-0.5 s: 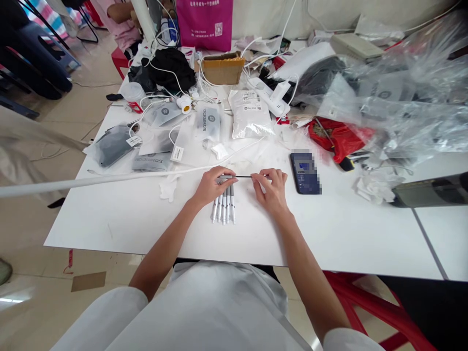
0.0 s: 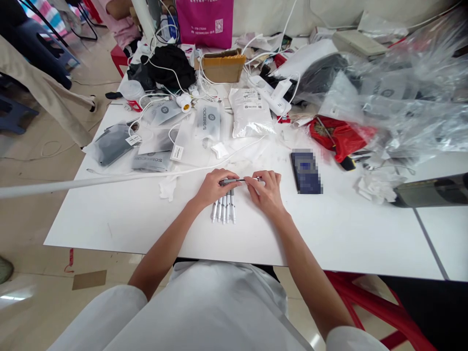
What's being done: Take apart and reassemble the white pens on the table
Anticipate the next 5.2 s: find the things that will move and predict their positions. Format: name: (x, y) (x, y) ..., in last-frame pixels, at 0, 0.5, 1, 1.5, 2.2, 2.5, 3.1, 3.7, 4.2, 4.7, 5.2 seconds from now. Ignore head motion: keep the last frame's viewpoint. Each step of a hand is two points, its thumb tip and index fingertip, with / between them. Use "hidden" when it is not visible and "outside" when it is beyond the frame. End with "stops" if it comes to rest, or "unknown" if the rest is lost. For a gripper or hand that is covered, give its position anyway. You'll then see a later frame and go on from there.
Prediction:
white pen barrel: (260, 182) (256, 181) (260, 179) (241, 161) (276, 139) (270, 155) (263, 165) (264, 164) (252, 170) (251, 172) (268, 164)
left hand: (242, 185)/(240, 180) (242, 185)/(241, 183) (238, 180)/(237, 181) (236, 176)/(239, 177) stops
right hand: (250, 183)/(244, 180) (249, 184)/(243, 182) (255, 180)/(259, 171) (237, 167)/(239, 153) (273, 144)/(285, 123) (268, 153)/(262, 150) (250, 164)/(250, 167) (251, 164)/(250, 166) (241, 171)/(240, 174) (239, 173)/(238, 173) (282, 150)/(263, 154)

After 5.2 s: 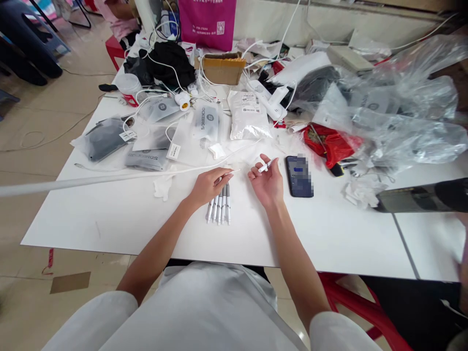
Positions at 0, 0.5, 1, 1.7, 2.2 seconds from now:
white pen barrel: (265, 167) (250, 169) (240, 173) (243, 170) (244, 168)
right hand: (278, 154)/(260, 157) (264, 158)/(247, 161) (234, 173)/(233, 174) (238, 174)/(243, 172) (240, 171)/(248, 164)

